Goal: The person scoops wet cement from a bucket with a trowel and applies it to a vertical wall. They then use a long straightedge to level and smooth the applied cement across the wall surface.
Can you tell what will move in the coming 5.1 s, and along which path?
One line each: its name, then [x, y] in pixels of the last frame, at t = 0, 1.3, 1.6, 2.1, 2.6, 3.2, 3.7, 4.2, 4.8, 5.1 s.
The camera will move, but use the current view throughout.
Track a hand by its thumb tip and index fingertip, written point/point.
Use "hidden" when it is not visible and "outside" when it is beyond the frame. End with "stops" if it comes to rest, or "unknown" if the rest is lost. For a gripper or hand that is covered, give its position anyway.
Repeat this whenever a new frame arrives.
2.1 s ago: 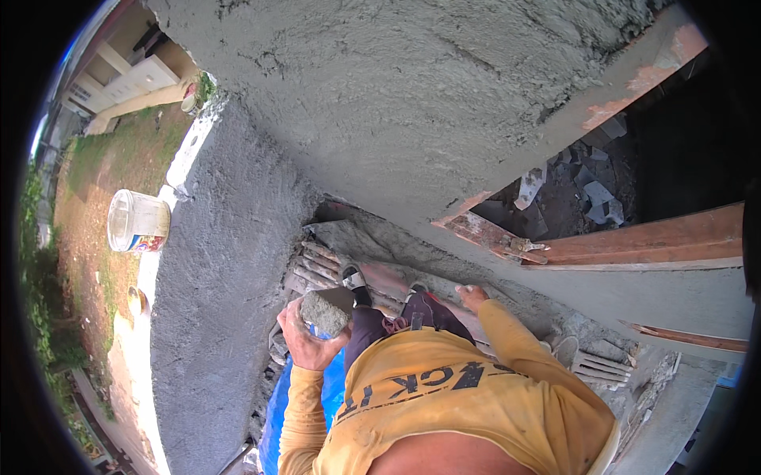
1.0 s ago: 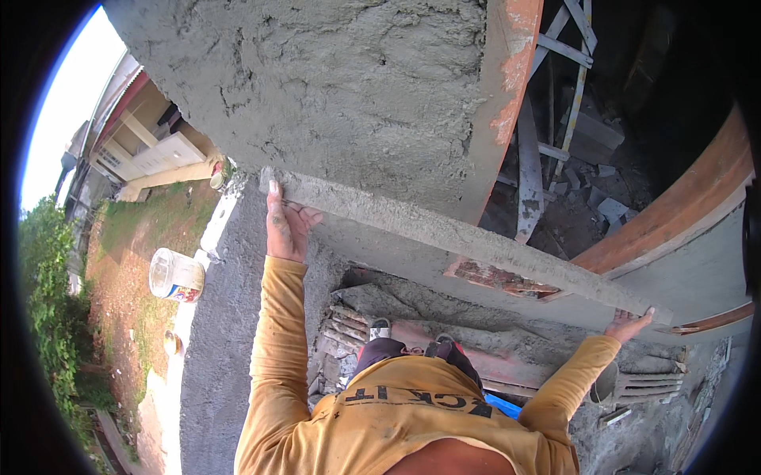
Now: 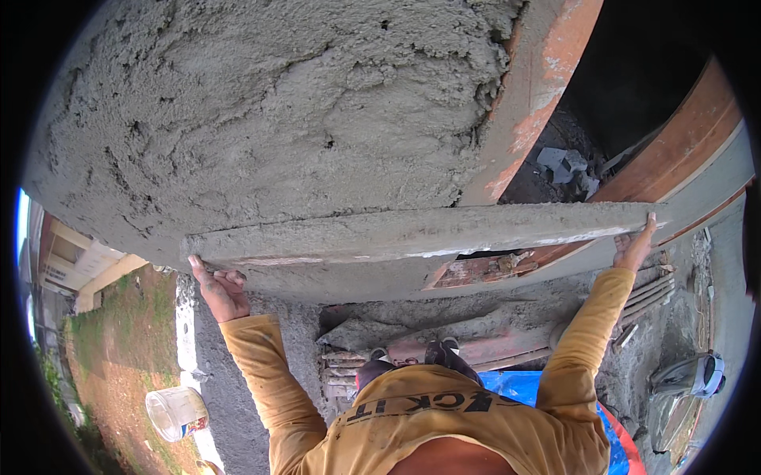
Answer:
long cement-coated straightedge: [430, 232] [414, 253] [415, 265] [482, 255] [455, 264] [457, 265] [439, 269] [429, 271] [436, 276] [418, 280]
left hand: [188, 261]/[194, 254] [234, 281]/[248, 272] [219, 283]/[228, 274] [250, 275]/[255, 271] [263, 280]/[268, 278] [289, 280]/[303, 279] [296, 281]/[316, 285] [298, 282]/[320, 291] [304, 288]/[325, 291] [279, 288]/[302, 293]
right hand: [652, 216]/[645, 212] [640, 223]/[633, 221] [599, 247]/[590, 244] [614, 237]/[611, 237] [613, 239]/[606, 241] [628, 239]/[619, 238] [617, 240]/[612, 242] [611, 243]/[605, 244] [601, 252]/[596, 252] [569, 261]/[573, 259]

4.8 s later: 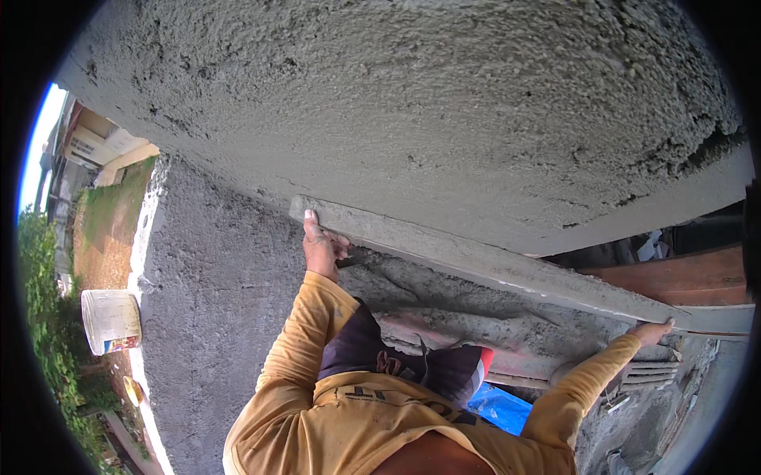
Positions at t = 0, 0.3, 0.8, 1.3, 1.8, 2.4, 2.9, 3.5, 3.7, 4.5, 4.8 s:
long cement-coated straightedge: [493, 264] [467, 257] [450, 252] [452, 254] [421, 248] [463, 229] [384, 235] [388, 216] [377, 213] [358, 203] [349, 211]
left hand: [306, 210]/[335, 224] [274, 201]/[304, 216] [291, 208]/[315, 226] [294, 211]/[318, 229] [262, 206]/[287, 218] [294, 197]/[305, 216] [252, 199]/[268, 214] [248, 182]/[255, 205] [235, 181]/[245, 203] [221, 172]/[231, 193] [216, 175]/[228, 193]
right hand: [674, 322]/[664, 317] [634, 313]/[635, 311] [635, 312]/[632, 310] [632, 313]/[634, 309] [591, 301]/[595, 297] [677, 305]/[663, 298] [601, 283]/[595, 284] [658, 286]/[641, 281] [641, 283]/[626, 280] [649, 286]/[629, 283] [625, 279]/[613, 281]

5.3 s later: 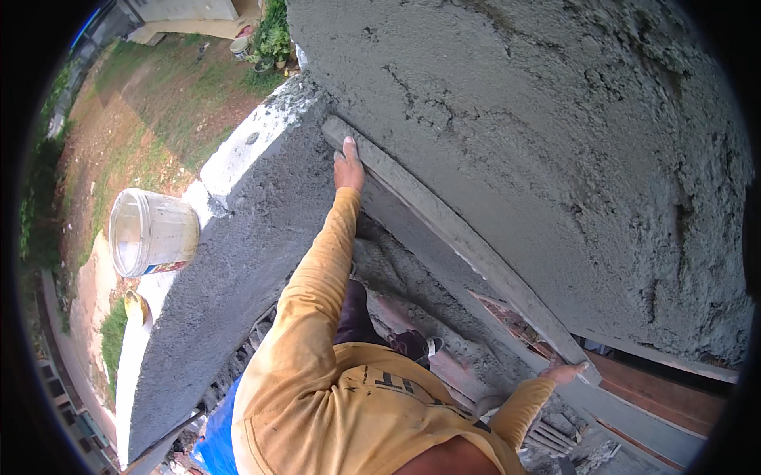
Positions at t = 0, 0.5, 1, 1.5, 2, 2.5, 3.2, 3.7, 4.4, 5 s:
long cement-coated straightedge: [466, 243] [522, 310] [512, 294] [546, 273] [513, 286] [494, 275] [491, 284] [500, 280] [475, 269] [487, 284]
left hand: [347, 139]/[340, 153] [425, 219]/[422, 220] [443, 242]/[420, 228] [466, 244]/[422, 217] [436, 219]/[403, 198] [430, 217]/[399, 204] [418, 220]/[392, 209] [431, 229]/[404, 218] [402, 212]/[380, 204] [412, 215]/[388, 206]
right hand: [588, 363]/[582, 361] [598, 389]/[588, 386] [595, 397]/[591, 394] [608, 393]/[607, 389] [590, 392]/[590, 388] [573, 383]/[573, 379] [575, 382]/[575, 380] [578, 383]/[576, 379] [569, 372]/[568, 371] [569, 376]/[572, 374]

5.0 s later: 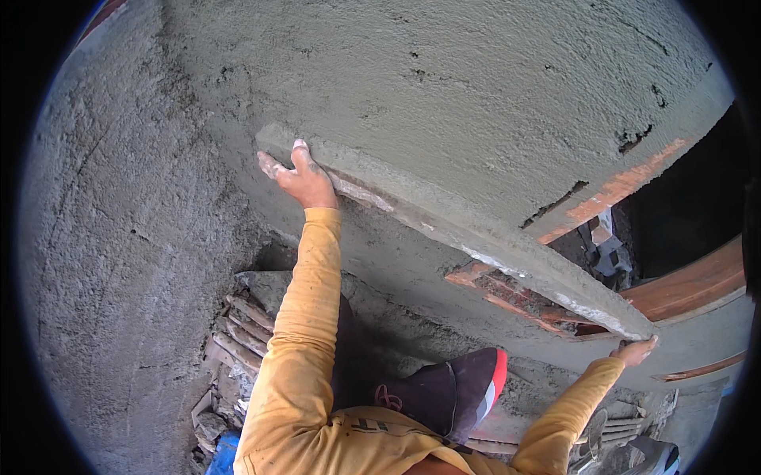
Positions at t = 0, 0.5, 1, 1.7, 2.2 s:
long cement-coated straightedge: [482, 237] [488, 195] [462, 176] [446, 150] [418, 148]
left hand: [298, 143]/[263, 152] [293, 94]/[247, 115] [260, 95]/[232, 110] [261, 78]/[227, 104] [240, 83]/[213, 108]
right hand: [655, 341]/[653, 338] [667, 336]/[659, 335] [663, 326]/[657, 325] [666, 319]/[660, 317] [658, 312]/[654, 310]

